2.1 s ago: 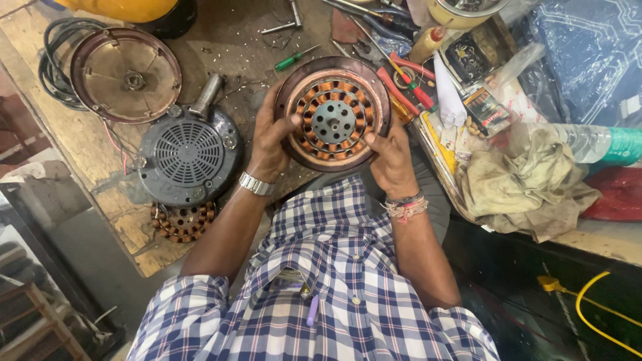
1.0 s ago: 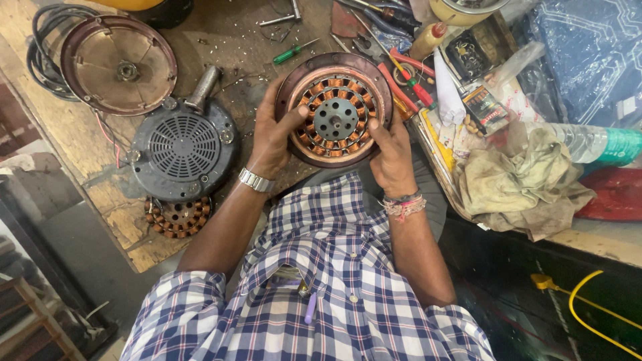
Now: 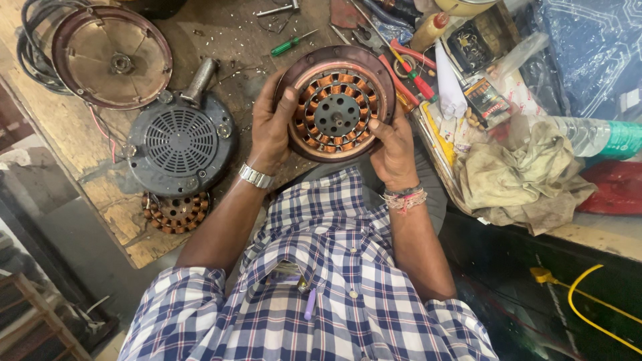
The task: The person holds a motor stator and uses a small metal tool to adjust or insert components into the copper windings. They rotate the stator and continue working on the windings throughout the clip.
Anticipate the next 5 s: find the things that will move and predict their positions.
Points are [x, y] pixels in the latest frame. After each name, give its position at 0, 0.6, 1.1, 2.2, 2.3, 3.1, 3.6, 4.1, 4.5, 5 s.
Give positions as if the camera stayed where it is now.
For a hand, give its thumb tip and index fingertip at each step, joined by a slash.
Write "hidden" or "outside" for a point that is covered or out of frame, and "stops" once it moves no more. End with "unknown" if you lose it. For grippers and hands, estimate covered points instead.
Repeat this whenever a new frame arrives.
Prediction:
copper-wound stator in maroon housing: [335, 104] [362, 116] [362, 114] [341, 108] stops
copper-coloured rotor ring: [335, 109] [360, 118] [360, 117] [342, 111] stops
left hand: [293, 92]/[289, 69] [298, 81]/[314, 76] [296, 79]/[313, 78] [313, 90]/[305, 70] [321, 98]/[307, 68] [304, 108]/[304, 67] [309, 118]/[304, 67] [312, 93]/[303, 70] [312, 100]/[301, 67] [316, 96]/[304, 66]
right hand: [371, 122]/[375, 88] [374, 122]/[365, 102] [377, 122]/[369, 104] [376, 130]/[388, 88] [377, 121]/[387, 85] [379, 115]/[393, 83] [388, 118]/[396, 79] [368, 135]/[388, 86] [379, 122]/[389, 81] [374, 126]/[387, 84]

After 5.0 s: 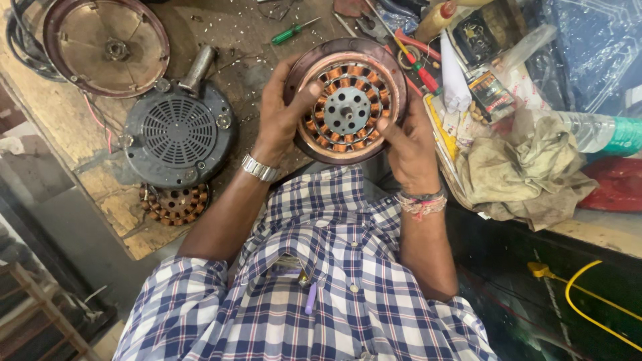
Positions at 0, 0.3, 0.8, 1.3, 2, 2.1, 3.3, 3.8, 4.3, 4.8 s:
copper-wound stator in maroon housing: [346, 102] [347, 102] [346, 103] [323, 64] [309, 59] [307, 59] [286, 71] [323, 97] [316, 96] [304, 75]
copper-coloured rotor ring: [346, 106] [347, 107] [345, 108] [321, 70] [303, 57] [301, 56] [238, 50] stops
wooden-handled ball-peen hammer: hidden hidden hidden [411, 149] [411, 149] [411, 149] [411, 149] [399, 123] [392, 111] [419, 99]
left hand: [320, 89]/[308, 57] [324, 92]/[309, 60] [308, 76]/[311, 61] [283, 10]/[298, 5] [324, 82]/[287, 1] [319, 81]/[283, 4] [256, 48]/[286, 42] [295, 69]/[339, 66] [292, 66]/[334, 57] [270, 53]/[308, 33]
right hand: [380, 120]/[393, 77] [387, 109]/[396, 79] [370, 131]/[393, 81] [352, 81]/[357, 57] [313, 103]/[330, 53] [309, 102]/[326, 53] [294, 129]/[300, 91] [361, 63]/[353, 75] [382, 106]/[395, 101] [401, 116]/[414, 94]

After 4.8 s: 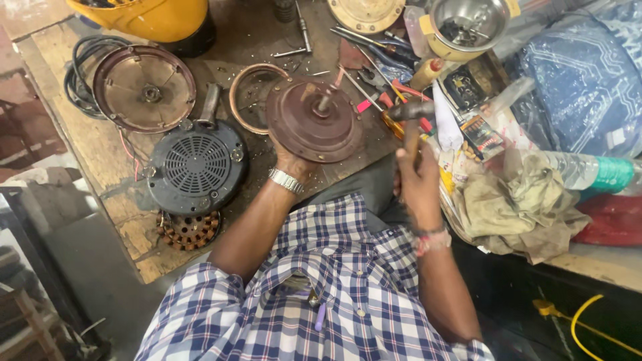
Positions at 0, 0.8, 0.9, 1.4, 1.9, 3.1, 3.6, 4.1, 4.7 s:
copper-wound stator in maroon housing: [313, 119] [305, 109] [308, 113] [306, 113] [305, 121] [313, 123] [312, 124] [321, 122] [346, 117]
wooden-handled ball-peen hammer: [411, 135] [461, 114] [523, 143] [493, 139] [376, 166] [351, 144] stops
left hand: [285, 102]/[317, 86] [282, 98]/[313, 80] [282, 99]/[315, 82] [276, 98]/[313, 82] [267, 103]/[304, 86] [294, 95]/[311, 96] [292, 97]/[308, 94] [301, 106]/[305, 101] [314, 111]/[277, 81]
right hand: [400, 152]/[410, 133] [445, 170]/[431, 153] [460, 181]/[442, 164] [461, 178]/[474, 150] [377, 183]/[388, 161] [369, 120]/[368, 119] [368, 121]/[367, 120] [325, 159]/[344, 127] [396, 124]/[387, 112]

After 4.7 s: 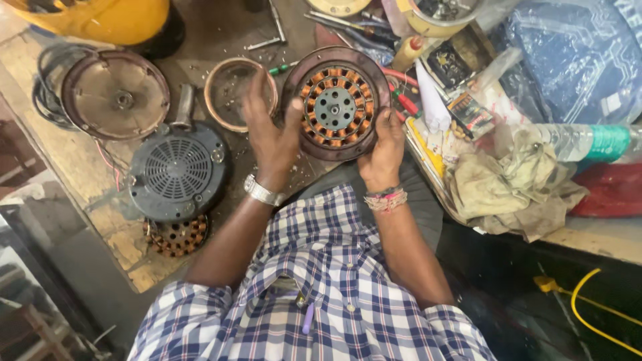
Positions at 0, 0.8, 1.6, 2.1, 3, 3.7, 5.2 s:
copper-wound stator in maroon housing: [335, 103] [334, 111] [337, 111] [335, 112] [328, 109] [308, 98] [306, 102]
left hand: [300, 98]/[259, 67] [294, 99]/[295, 84] [296, 95]/[302, 85] [298, 96]/[300, 89] [309, 106]/[295, 84] [297, 90]/[286, 70] [298, 86]/[289, 78]
right hand: [388, 110]/[378, 97] [357, 142]/[367, 101] [356, 141]/[369, 103] [354, 146]/[367, 102] [349, 148]/[360, 103] [352, 144]/[354, 124] [364, 146]/[361, 130]

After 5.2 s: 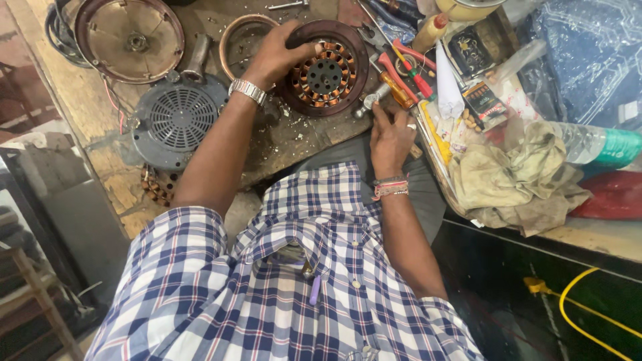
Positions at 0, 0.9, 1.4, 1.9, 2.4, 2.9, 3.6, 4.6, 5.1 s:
left hand: [316, 51]/[308, 43] [319, 53]/[313, 41] [322, 51]/[314, 41] [323, 57]/[315, 43] [308, 29]/[300, 15] [318, 32]/[309, 17] [320, 31]/[307, 4] [319, 37]/[306, 22] [319, 38]/[307, 26]
right hand: [376, 122]/[375, 104] [379, 131]/[374, 108] [378, 130]/[373, 108] [377, 124]/[373, 106] [373, 125]/[369, 103] [413, 94]/[409, 78] [431, 59]/[436, 58] [334, 88]/[342, 91] [340, 96]/[339, 87]

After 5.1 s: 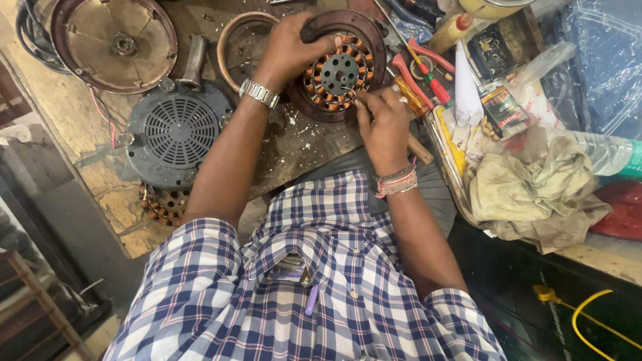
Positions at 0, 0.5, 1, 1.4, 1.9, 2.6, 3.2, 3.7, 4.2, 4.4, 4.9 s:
copper-wound stator in maroon housing: [337, 66] [339, 69] [336, 68] [336, 68] [337, 69] [337, 69] [337, 69] [332, 76] stops
small thin metal pin: [350, 91] [350, 91] [350, 98] [349, 90] [343, 91] [350, 97] [369, 93] hidden hidden hidden hidden
left hand: [337, 41]/[324, 26] [338, 44]/[325, 32] [338, 43]/[328, 30] [340, 44]/[327, 31] [340, 45]/[328, 36] [338, 46]/[323, 37] [339, 45]/[325, 36] [328, 58]/[321, 48] [325, 58]/[317, 51] [323, 60]/[312, 50] [322, 61]/[317, 52]
right hand: [358, 104]/[358, 94] [360, 89]/[361, 88] [358, 100]/[356, 98] [352, 91]/[355, 86] [348, 97]/[350, 91] [349, 102]/[351, 98] [379, 99]/[378, 97] [450, 94]/[457, 89] [385, 132]/[395, 115] [390, 133]/[398, 116] [398, 129]/[403, 111]

